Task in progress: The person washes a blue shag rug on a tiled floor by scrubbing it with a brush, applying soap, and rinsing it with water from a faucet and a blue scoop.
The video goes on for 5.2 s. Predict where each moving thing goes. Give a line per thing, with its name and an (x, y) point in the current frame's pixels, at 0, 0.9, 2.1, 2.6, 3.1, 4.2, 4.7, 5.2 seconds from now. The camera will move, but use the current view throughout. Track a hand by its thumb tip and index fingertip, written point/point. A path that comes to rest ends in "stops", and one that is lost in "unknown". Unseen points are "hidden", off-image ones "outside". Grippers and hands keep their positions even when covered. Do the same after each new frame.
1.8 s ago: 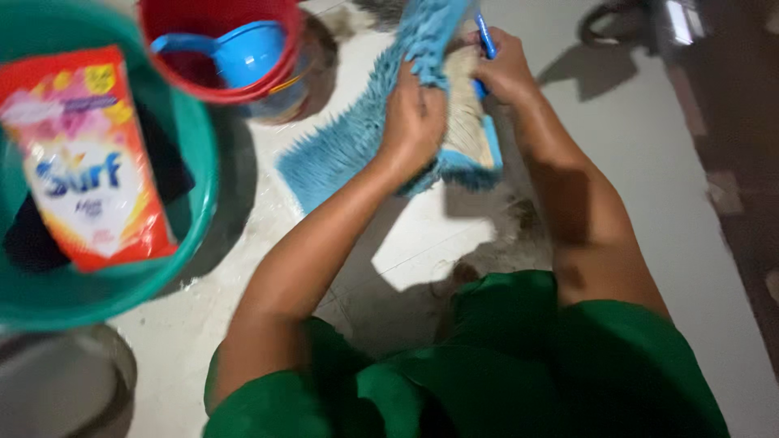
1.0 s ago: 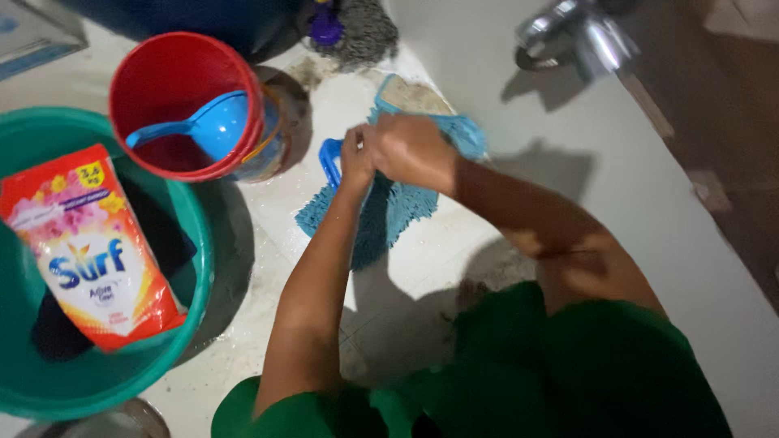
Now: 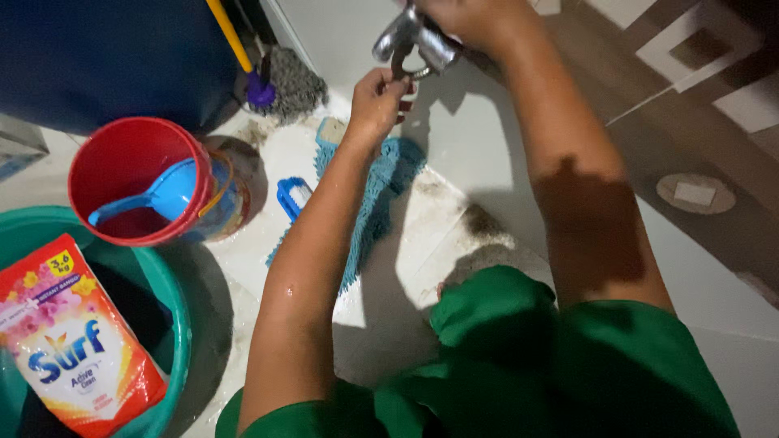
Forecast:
blue shag rug: (371, 195) (371, 195) (357, 178) (377, 144) (370, 133) (367, 161) (338, 169) (369, 162)
left hand: (405, 80)/(406, 80) (406, 96)/(405, 101) (355, 227)/(351, 214) (348, 142)/(354, 119) (382, 115)/(371, 110) (343, 130)/(339, 135) (387, 141)/(362, 132) (366, 121)/(360, 125)

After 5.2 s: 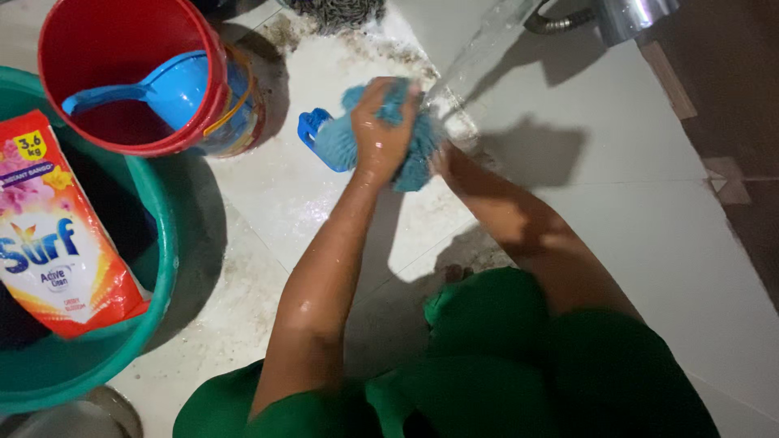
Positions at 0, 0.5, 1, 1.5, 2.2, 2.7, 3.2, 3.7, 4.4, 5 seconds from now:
blue shag rug: (396, 134) (391, 90) (400, 132) (419, 134) (396, 148) (409, 151) (409, 137) (410, 105) (394, 133) (399, 130)
left hand: (409, 88)/(399, 89) (452, 148)/(438, 105) (378, 112)/(371, 109) (412, 112)/(407, 108) (381, 107)/(372, 108) (416, 109)/(407, 104) (412, 116)/(392, 75) (405, 135)/(378, 108) (364, 92)/(353, 92) (437, 142)/(406, 105)
right hand: (406, 90)/(393, 90) (433, 102)/(395, 80) (393, 114)/(406, 91) (452, 67)/(434, 67) (411, 109)/(404, 105) (416, 120)/(399, 119) (391, 146)/(394, 123) (437, 80)/(416, 81) (416, 97)/(406, 100) (438, 87)/(419, 88)

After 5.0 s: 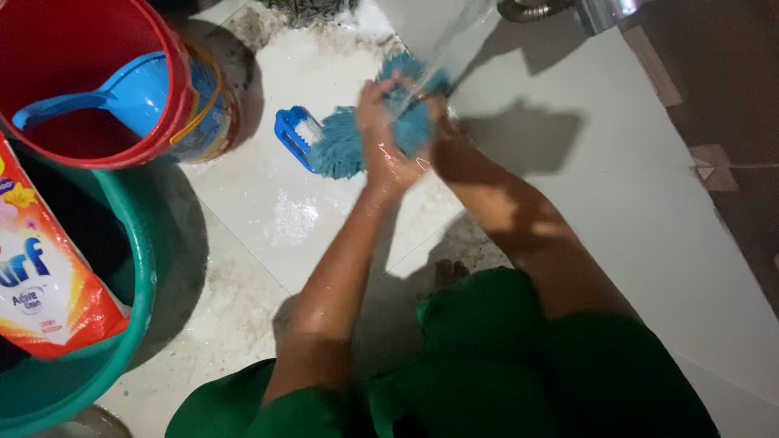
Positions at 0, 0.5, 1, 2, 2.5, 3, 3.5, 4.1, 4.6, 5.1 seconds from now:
blue shag rug: (383, 124) (370, 134) (378, 111) (382, 126) (381, 133) (388, 112) (378, 123) (386, 147) (380, 149) (372, 142)
left hand: (425, 135)/(390, 98) (336, 82)/(332, 107) (390, 148)/(353, 94) (337, 80)/(341, 96) (391, 145)/(361, 110) (419, 140)/(394, 109) (394, 102)/(379, 96) (394, 137)/(379, 97) (437, 153)/(448, 141) (364, 84)/(351, 85)
right hand: (422, 75)/(401, 77) (395, 99)/(384, 97) (384, 101)/(384, 91) (403, 79)/(417, 86) (394, 122)/(390, 108) (415, 69)/(382, 67) (388, 86)/(373, 84) (416, 60)/(399, 69) (402, 110)/(376, 109) (383, 100)/(374, 104)

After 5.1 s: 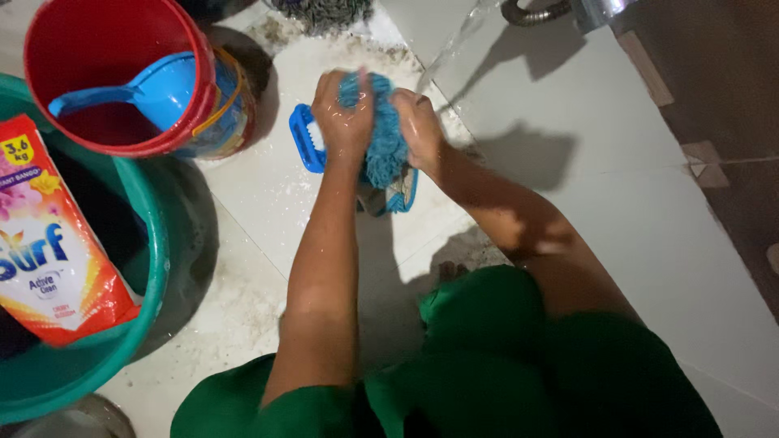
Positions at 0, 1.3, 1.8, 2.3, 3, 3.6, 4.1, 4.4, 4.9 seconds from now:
blue shag rug: (381, 136) (429, 155) (424, 145) (416, 139) (350, 219) (356, 194) (347, 119) (317, 131) (337, 180)
blue scrub brush: (308, 137) (308, 137) (308, 137) (308, 137) (286, 161) (349, 128) (333, 181) stops
left hand: (374, 78)/(361, 79) (472, 54)/(454, 59) (464, 38)/(447, 41) (457, 55)/(410, 52) (342, 209)/(328, 190) (346, 202)/(331, 210) (242, 105)/(276, 99) (179, 140)/(226, 113) (292, 223)/(284, 237)
right hand: (393, 97)/(385, 101) outside outside unknown

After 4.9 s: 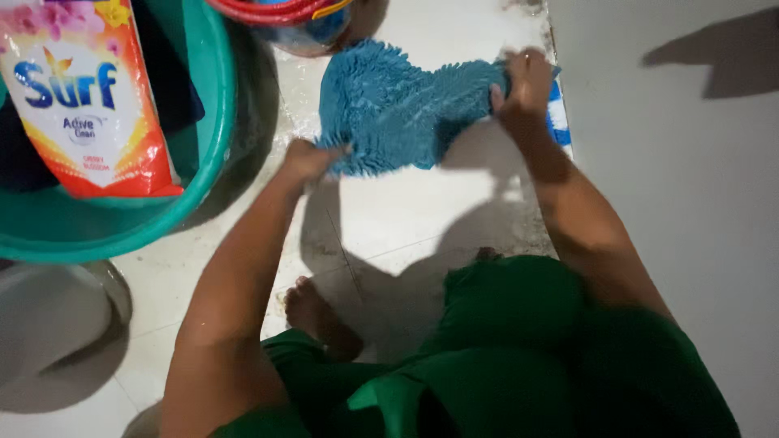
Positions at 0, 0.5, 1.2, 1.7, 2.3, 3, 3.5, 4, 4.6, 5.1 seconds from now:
blue shag rug: (408, 109) (446, 97) (489, 67) (437, 65) (410, 119) (405, 53) (416, 101) (408, 109) (413, 114) (413, 114)
blue plastic scoop: outside outside outside outside outside outside outside outside outside (339, 12)
red bucket with yellow handle: (286, 17) (286, 17) (286, 17) (286, 17) (286, 17) (286, 17) (286, 17) (286, 17) outside (332, 25)
left hand: (346, 143)/(329, 155) (412, 100)/(410, 95) (396, 5)/outside (299, 49)/(296, 26) (325, 189)/(306, 191) (286, 64)/(274, 8) (304, 183)/(315, 165) (303, 134)/(296, 131) (256, 19)/(237, 2) (344, 108)/(306, 83)
right hand: (491, 86)/(500, 66) (438, 173)/(437, 143) (577, 62)/(568, 61) (559, 85)/(559, 81) (508, 127)/(519, 128) (523, 63)/(533, 52) (541, 121)/(546, 122) (491, 111)/(495, 100) outside (321, 11)/(321, 2)

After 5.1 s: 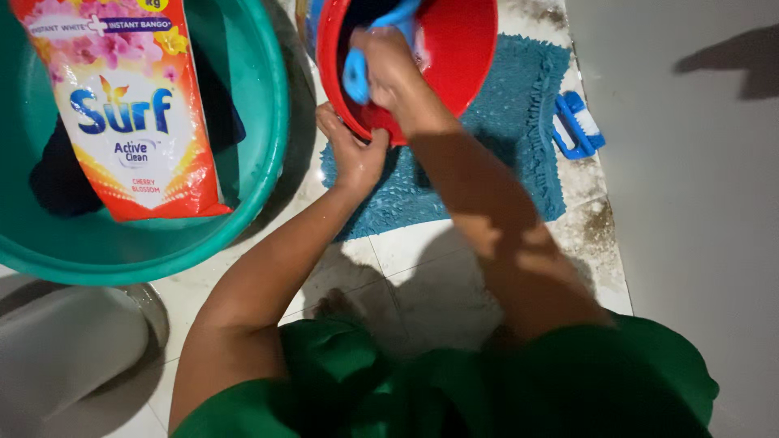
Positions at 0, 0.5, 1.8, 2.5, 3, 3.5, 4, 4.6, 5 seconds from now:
blue scrub brush: (576, 125) (576, 125) (576, 125) (576, 125) (576, 125) (576, 125) (576, 125) (544, 85) (389, 176)
blue plastic scoop: (380, 36) (399, 41) (440, 45) (395, 35) (338, 32) (364, 24) (328, 7) stops
red bucket with yellow handle: (404, 61) (408, 65) (327, 23) stops
left hand: (378, 129)/(344, 104) (377, 124)/(349, 95) (430, 117)/(439, 124) (437, 127)/(437, 127) (408, 124)/(413, 127) (418, 127)/(419, 122) (449, 153)/(469, 136) (375, 187)/(389, 154) (364, 220)/(358, 172)
right hand: (359, 33)/(359, 24) (408, 83)/(399, 62) (451, 69)/(435, 67) (389, 33)/(382, 29) (369, 69)/(370, 62) (400, 25)/(376, 21) (547, 139)/(551, 127) (513, 114)/(539, 75) (390, 200)/(387, 171)

